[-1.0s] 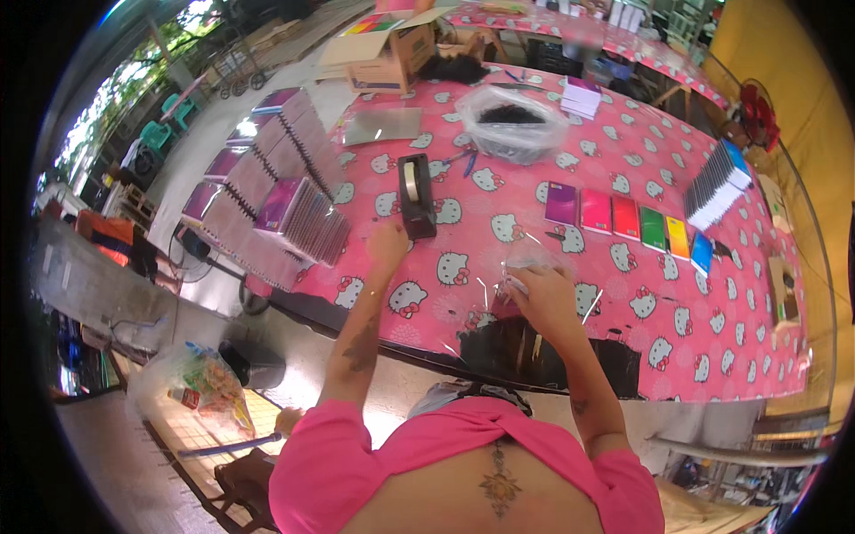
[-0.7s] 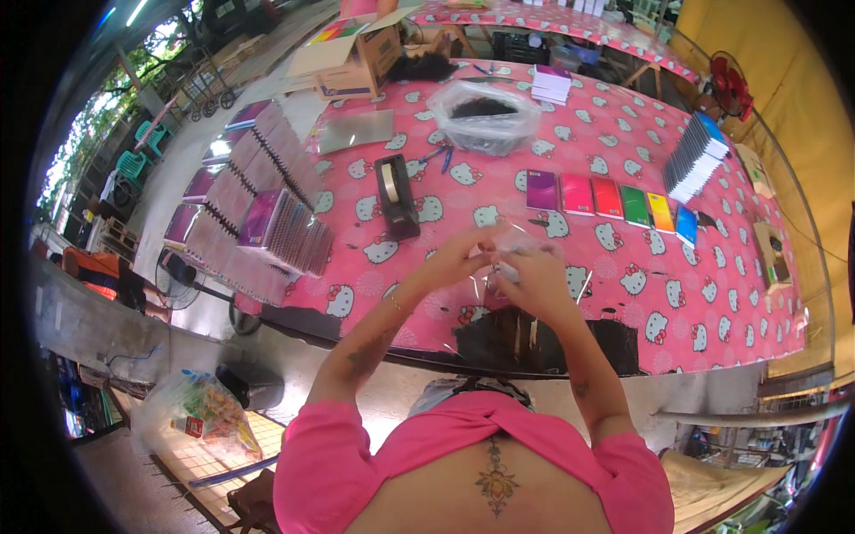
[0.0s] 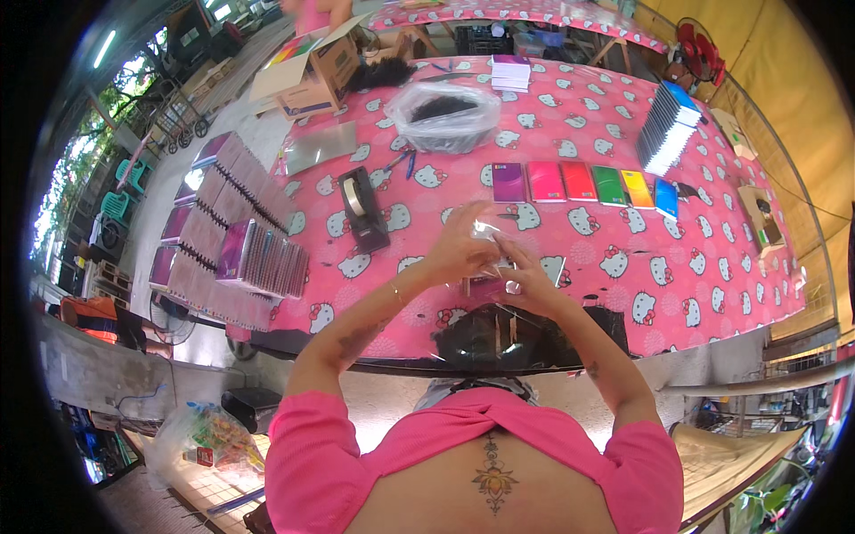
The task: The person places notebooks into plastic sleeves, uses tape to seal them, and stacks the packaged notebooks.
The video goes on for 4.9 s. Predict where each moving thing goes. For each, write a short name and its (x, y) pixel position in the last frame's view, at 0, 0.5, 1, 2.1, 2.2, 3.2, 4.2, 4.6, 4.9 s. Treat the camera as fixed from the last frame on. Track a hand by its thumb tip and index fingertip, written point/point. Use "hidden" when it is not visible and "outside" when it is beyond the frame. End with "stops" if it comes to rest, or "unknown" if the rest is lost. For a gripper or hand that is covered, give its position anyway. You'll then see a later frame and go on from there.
purple notebook pack in clear plastic sleeve: (486, 274) (490, 266) (487, 274) (481, 268) (485, 267) (484, 259) (224, 227) (228, 235) (228, 235)
left hand: (491, 262)/(501, 248) (479, 262)/(483, 242) (477, 277)/(479, 258) (351, 245)/(345, 248) (352, 242)/(344, 245) (456, 243)/(459, 231) (247, 248)/(225, 227) (463, 295)/(457, 265) (482, 278)/(473, 247)
right hand: (497, 300)/(486, 272) (490, 250)/(482, 230) (494, 273)/(490, 258) (490, 260)/(495, 239) (492, 260)/(497, 239) (502, 252)/(506, 233) (476, 334)/(480, 293) (477, 300)/(479, 267) (607, 263)/(618, 245)

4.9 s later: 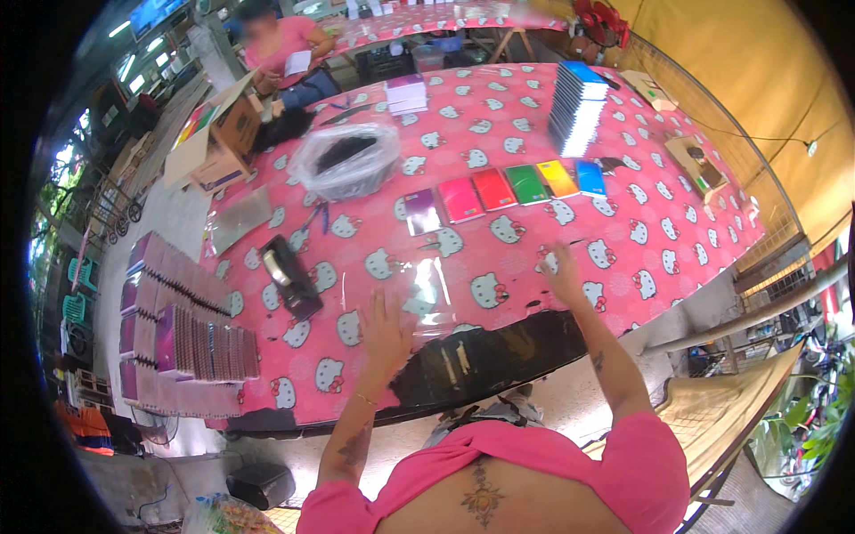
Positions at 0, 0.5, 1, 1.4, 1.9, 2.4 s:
blue spiral notebook: (590, 178) (596, 180) (612, 230) (620, 240) stops
green spiral notebook: (526, 184) (526, 184) (526, 184) (526, 184) (517, 187) (599, 241)
left hand: (416, 318)/(399, 290) (535, 277)/(527, 254) (468, 201)/(454, 193) (495, 198)/(484, 187) (532, 200)/(522, 191) (583, 252)/(577, 244)
right hand: (541, 263)/(548, 243) (586, 172)/(589, 163) (595, 240)/(597, 225) (563, 208)/(565, 191) (519, 171)/(521, 165) (607, 223)/(600, 219)

